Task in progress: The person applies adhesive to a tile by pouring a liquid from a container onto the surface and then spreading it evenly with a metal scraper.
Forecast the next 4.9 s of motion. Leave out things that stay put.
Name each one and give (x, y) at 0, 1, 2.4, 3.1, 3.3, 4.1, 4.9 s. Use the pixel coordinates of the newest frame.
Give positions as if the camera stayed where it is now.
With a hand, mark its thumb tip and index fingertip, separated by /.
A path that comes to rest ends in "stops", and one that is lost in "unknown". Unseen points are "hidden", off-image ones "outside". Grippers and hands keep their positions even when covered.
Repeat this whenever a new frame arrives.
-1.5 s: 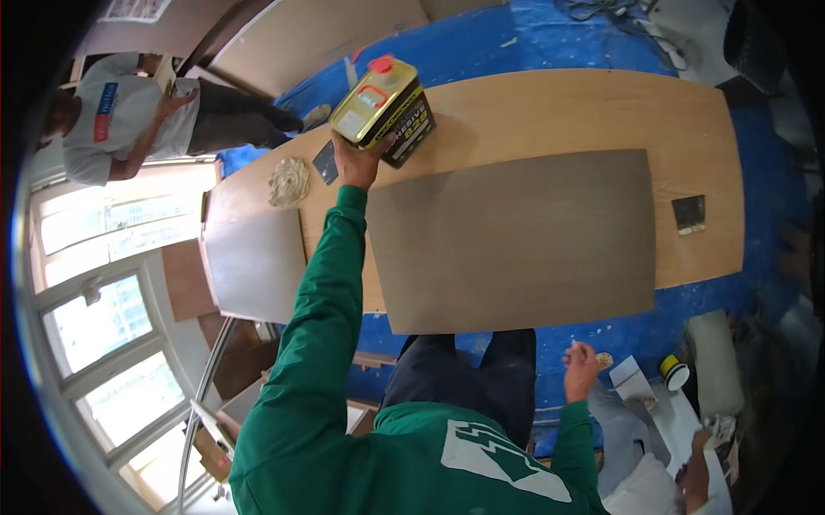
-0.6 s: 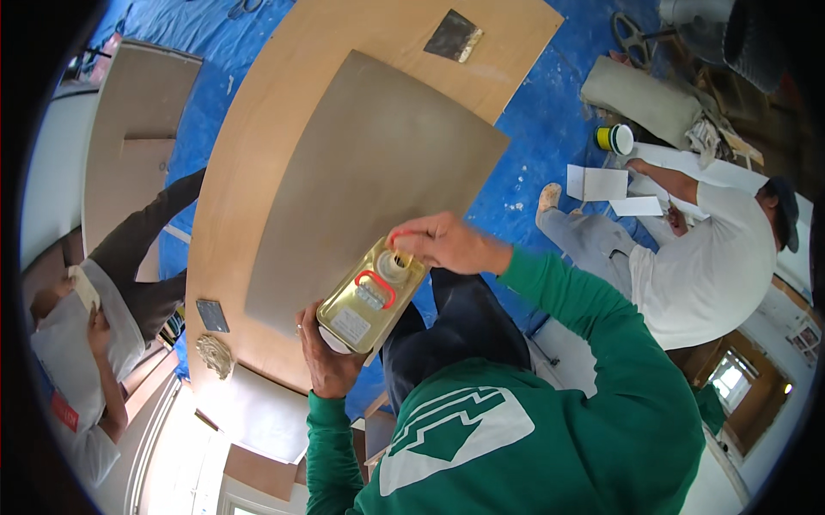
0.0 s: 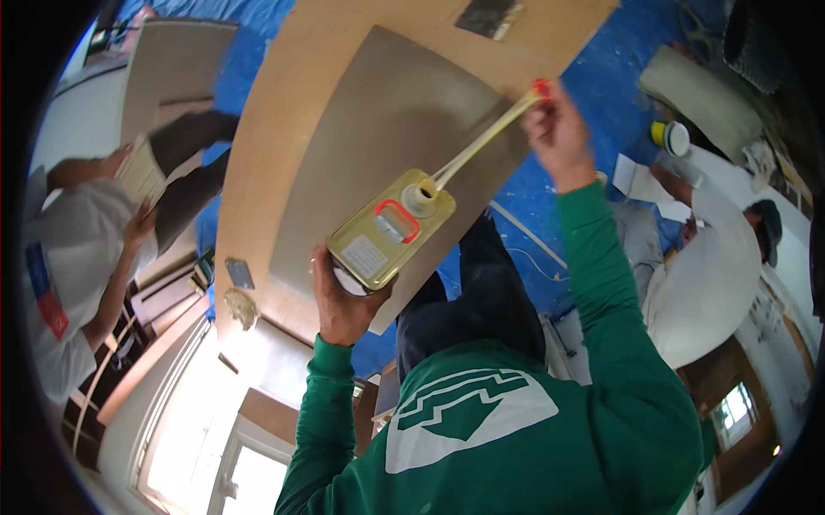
black and gold adhesive can: (391, 234) (214, 302) (189, 301) (176, 293) (176, 310) (357, 267) (401, 212)
small red cap: (541, 90) (520, 69) (545, 121) (527, 196) (531, 186) (556, 24) (555, 24)
metal scraper with wooden grip: (489, 15) (489, 15) (489, 15) (489, 15) (489, 15) (489, 15) (501, 31)
left hand: (390, 278)/(345, 237) (219, 314)/(151, 295) (177, 301)/(117, 273) (183, 317)/(161, 325) (186, 351)/(175, 342) (360, 307)/(310, 269) (400, 228)/(352, 156)
right hand: (556, 85)/(538, 88) (516, 72)/(521, 61) (543, 118)/(546, 116) (525, 192)/(531, 182) (531, 188)/(533, 180) (556, 21)/(554, 26) (503, 44)/(529, 47)

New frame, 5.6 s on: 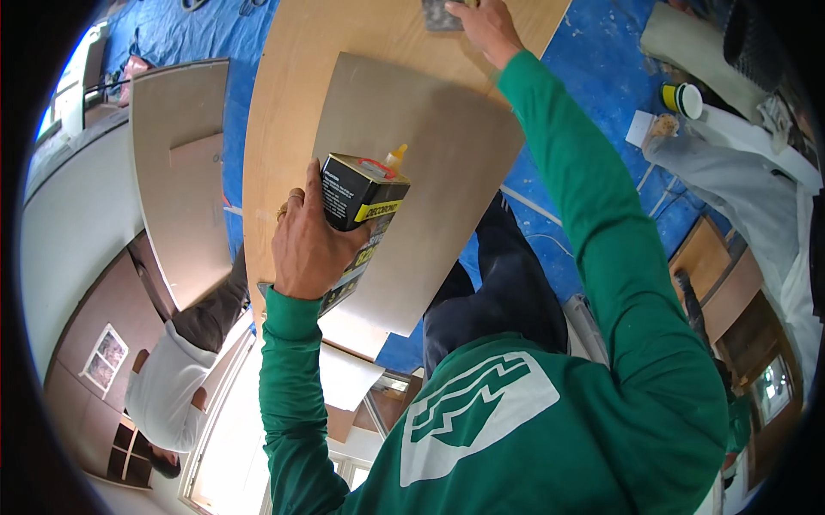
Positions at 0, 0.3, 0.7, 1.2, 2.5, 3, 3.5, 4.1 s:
black and gold adhesive can: (357, 221) (357, 217) (358, 226) (365, 230) (245, 269) (242, 237) stops
metal scraper with wooden grip: (445, 13) (534, 93) (523, 164) (488, 180) (438, 191) (421, 143) (395, 196) (482, 111)
left hand: (364, 227)/(308, 162) (361, 225)/(309, 155) (364, 234)/(312, 167) (360, 263)/(322, 203) (269, 286)/(238, 292) (257, 241)/(235, 261) (366, 250)/(336, 238) (363, 253)/(336, 241)
right hand: (454, 3)/outside (537, 102)/(537, 88) (529, 169)/(530, 159) (505, 197)/(495, 176) (484, 190)/(475, 173) (463, 139)/(454, 124) (431, 197)/(423, 181) (516, 117)/(509, 104)

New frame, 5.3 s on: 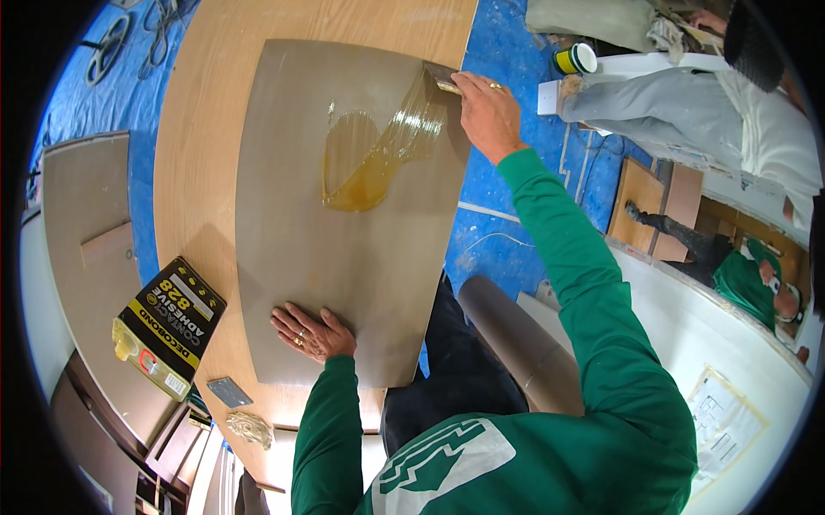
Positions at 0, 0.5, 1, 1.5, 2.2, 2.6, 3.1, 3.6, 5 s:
metal scraper with wooden grip: (442, 81) (440, 81) (436, 152) (467, 86) (390, 203) (429, 189) (392, 125) (476, 182) (417, 104)
right hand: (468, 96)/(456, 77) (462, 100)/(452, 79) (469, 172)/(455, 152) (497, 98)/(485, 83) (409, 232)/(403, 203) (441, 205)/(447, 208) (413, 151)/(410, 128) (484, 198)/(484, 198) (446, 107)/(435, 95)

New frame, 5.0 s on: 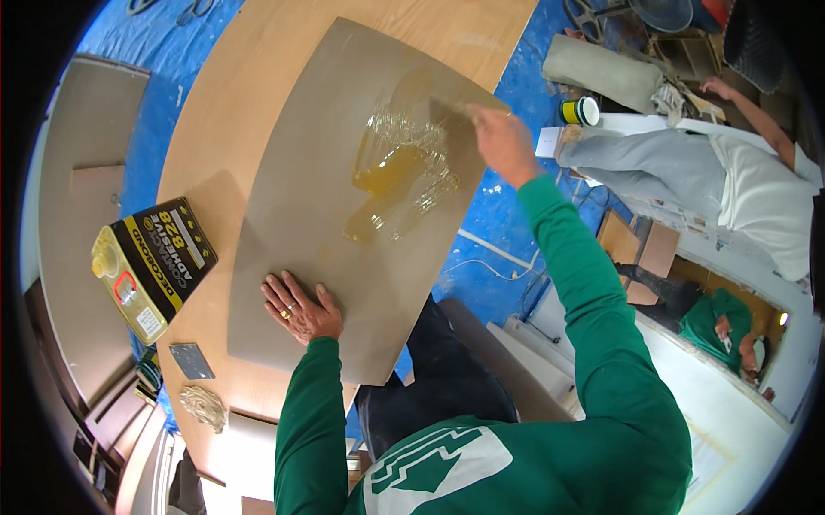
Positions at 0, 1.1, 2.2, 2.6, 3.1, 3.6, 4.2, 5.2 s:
metal scraper with wooden grip: (451, 113) (442, 78) (450, 82) (413, 127) (404, 60) (404, 62) (403, 76) (385, 47)
right hand: (477, 122)/(469, 109) (453, 99)/(453, 81) (467, 103)/(462, 85) (439, 153)/(433, 129) (421, 81)/(420, 59) (419, 81)/(421, 59) (418, 99)/(418, 75) (400, 67)/(400, 51)

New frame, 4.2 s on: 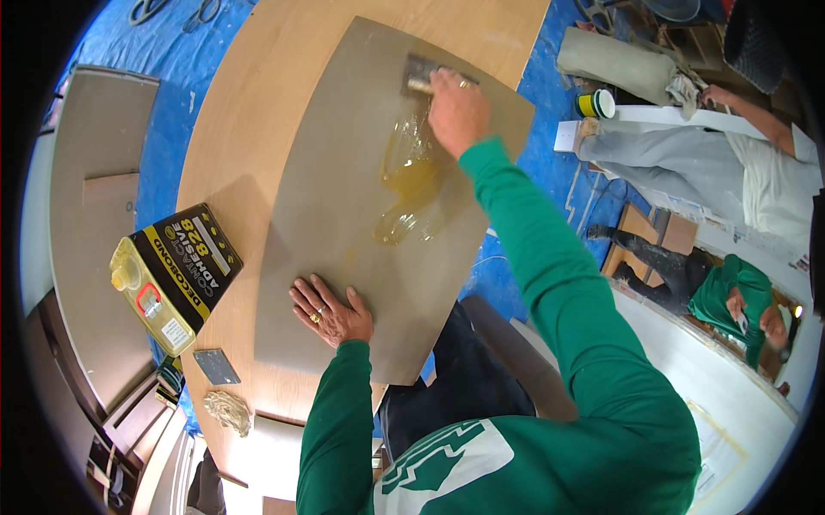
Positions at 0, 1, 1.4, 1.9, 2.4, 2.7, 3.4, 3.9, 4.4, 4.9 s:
metal scraper with wooden grip: (423, 75) (402, 46) (402, 45) (378, 110) (365, 97) (484, 119) (370, 142) (376, 10) stops
right hand: (439, 97)/(437, 73) (419, 66)/(418, 50) (415, 68)/(414, 53) (404, 133)/(401, 109) (388, 110)/(380, 86) (494, 137)/(494, 134) (400, 147)/(390, 138) (389, 13)/(396, 12) (384, 11)/(391, 10) (388, 18)/(396, 17)

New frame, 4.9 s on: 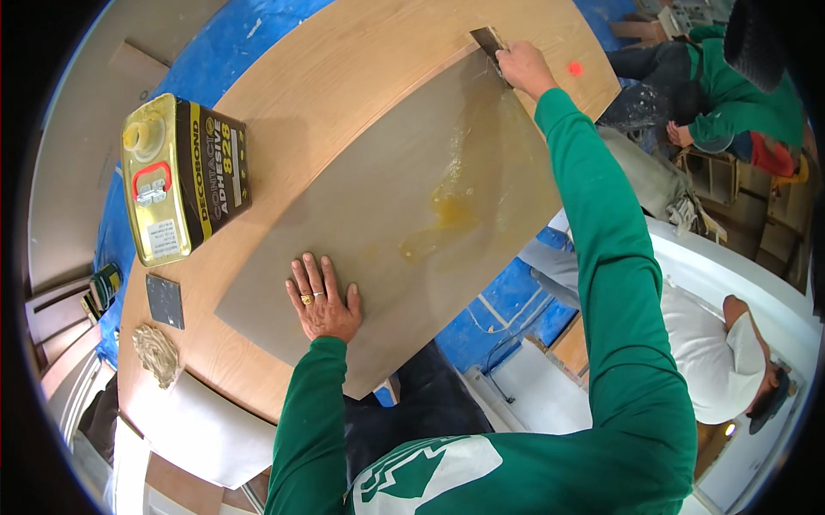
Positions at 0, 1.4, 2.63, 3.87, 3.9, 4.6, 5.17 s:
metal scraper with wooden grip: (490, 45) (472, 109) (418, 125) (470, 143) (472, 148) (495, 137) (509, 131)
smartphone: hidden hidden hidden (626, 192) (626, 192) (600, 214) (436, 277)
left hand: (350, 288)/(321, 257) (346, 282)/(315, 253) (341, 284)/(311, 253) (350, 271)/(311, 246) (358, 270)/(315, 245) (707, 294)/(656, 273) (500, 454)/(439, 412)
right hand: (497, 55)/(501, 57) (464, 127)/(467, 134) (458, 144)/(448, 130) (478, 169)/(472, 167) (477, 171)/(471, 168) (485, 190)/(488, 177) (500, 153)/(499, 127)

